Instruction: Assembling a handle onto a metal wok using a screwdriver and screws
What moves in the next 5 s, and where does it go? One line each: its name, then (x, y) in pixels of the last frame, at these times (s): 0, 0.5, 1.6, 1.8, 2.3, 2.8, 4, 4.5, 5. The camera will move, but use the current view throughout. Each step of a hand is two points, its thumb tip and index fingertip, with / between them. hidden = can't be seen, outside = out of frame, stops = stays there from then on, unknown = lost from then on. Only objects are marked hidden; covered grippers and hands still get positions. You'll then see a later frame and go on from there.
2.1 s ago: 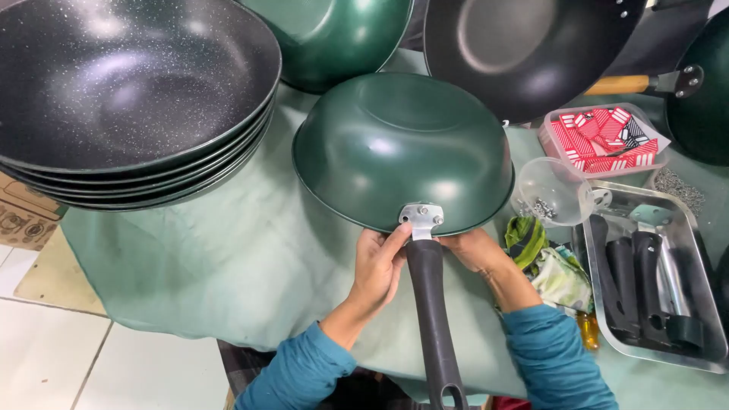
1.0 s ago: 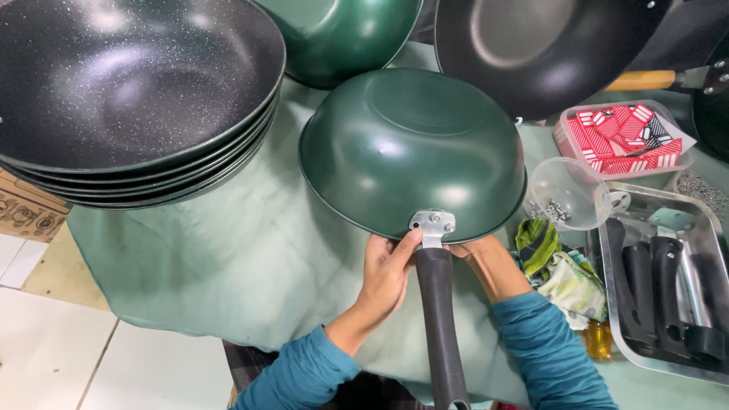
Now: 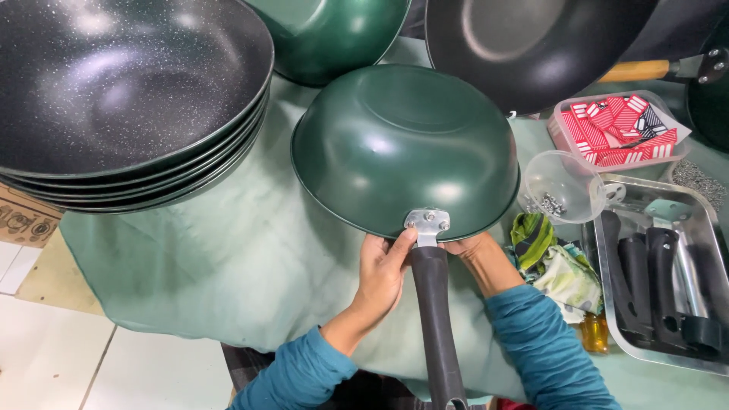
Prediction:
small metal nut: hidden hidden hidden hidden hidden hidden hidden (456, 208) (419, 233)
left hand: (418, 232)/(411, 202) (419, 232)/(415, 213) (412, 228)/(411, 224) (413, 229)/(413, 231) (406, 233)/(404, 232) (408, 235)/(408, 235) (411, 235)/(413, 235) (417, 234)/(420, 235) (425, 234)/(433, 242)
right hand: (459, 300)/(453, 281) (466, 300)/(458, 279) (494, 239)/(490, 241) (560, 195)/(548, 193) (539, 202)/(536, 197) (557, 199)/(556, 193) (570, 189)/(571, 192) (459, 211)/(452, 197) (434, 232)/(417, 234)

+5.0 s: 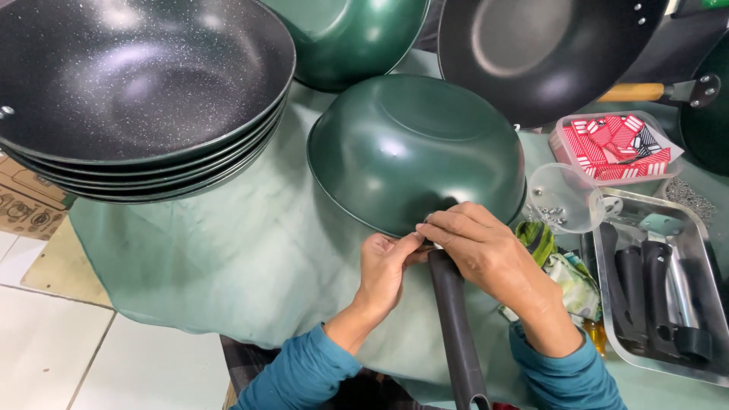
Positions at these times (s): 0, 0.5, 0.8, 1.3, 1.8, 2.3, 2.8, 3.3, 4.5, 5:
left hand: (424, 232)/(431, 241) (425, 233)/(432, 241) (425, 235)/(430, 236) (424, 234)/(429, 235) (425, 235)/(431, 235) (426, 234)/(431, 233) (428, 235)/(433, 235) (429, 235)/(436, 234) (422, 230)/(415, 225) (423, 231)/(419, 226)
right hand: (435, 226)/(419, 229) (448, 214)/(438, 226) (444, 226)/(429, 230) (458, 221)/(431, 234) (475, 217)/(450, 240) (468, 219)/(436, 236) (443, 223)/(431, 230) (439, 224)/(430, 230) (446, 215)/(454, 214) (441, 213)/(443, 221)

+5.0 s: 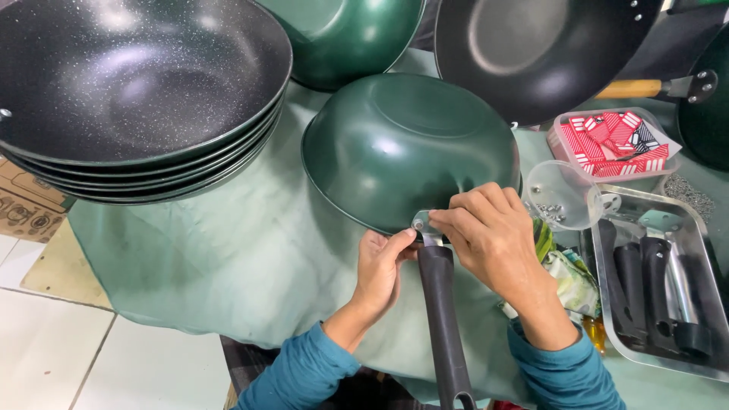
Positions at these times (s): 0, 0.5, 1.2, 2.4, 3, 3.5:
green wok with handle: (411, 156) (410, 157) (406, 157) (445, 200) (456, 166) (429, 163)
small metal nut: (418, 223) (415, 223) (406, 220) (365, 271) hidden hidden
left hand: (419, 229)/(415, 224) (413, 231)/(409, 226) (404, 228)/(398, 225) (362, 261)/(352, 213) (313, 231)/(297, 186) (339, 225)/(331, 215)
right hand: (436, 211)/(438, 219) (452, 222)/(458, 223) (474, 200)/(486, 192) (539, 241)/(527, 251) (497, 225)/(509, 209) (521, 231)/(543, 210)

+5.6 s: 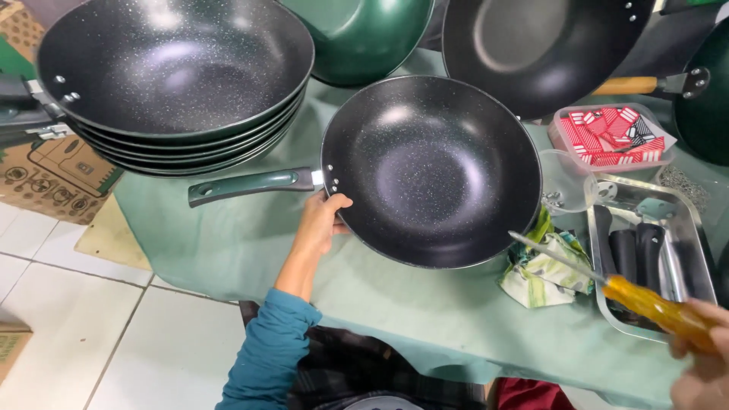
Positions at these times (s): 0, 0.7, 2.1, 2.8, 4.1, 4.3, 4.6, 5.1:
green wok with handle: (431, 172) (432, 176) (448, 124) (458, 127) (455, 123) (456, 123) (446, 118) (449, 117)
yellow-handled screwdriver: hidden (443, 168) (446, 149) (421, 149) stops
left hand: (350, 201)/(345, 195) (343, 169)/(340, 177) (359, 190)/(364, 170) (356, 207)/(361, 198) (359, 199)/(364, 181) (354, 203)/(356, 191) (347, 196)/(354, 177) (348, 197)/(333, 194)

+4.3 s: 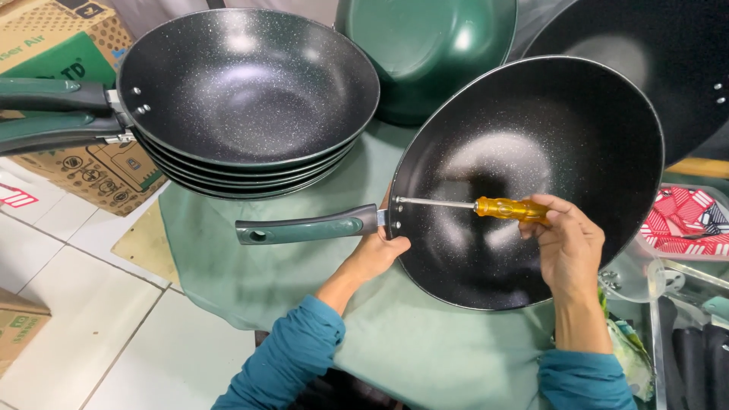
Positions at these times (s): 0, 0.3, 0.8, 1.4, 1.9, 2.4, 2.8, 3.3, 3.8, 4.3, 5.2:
left hand: (401, 246)/(404, 234) (401, 243)/(412, 224) (401, 243)/(387, 238) (400, 241)/(386, 236) (400, 241)/(397, 233) (401, 242)/(387, 237) (399, 242)/(382, 235) (398, 240)/(390, 231) (399, 239)/(398, 230) (402, 241)/(395, 238) (402, 243)/(383, 237)
right hand: (549, 215)/(536, 201) (547, 227)/(553, 188) (558, 220)/(557, 198) (559, 224)/(555, 199) (561, 223)/(558, 200) (557, 224)/(553, 201) (554, 227)/(549, 208) (553, 226)/(548, 209) (553, 226)/(553, 203) (553, 224)/(557, 196) (552, 230)/(552, 205)

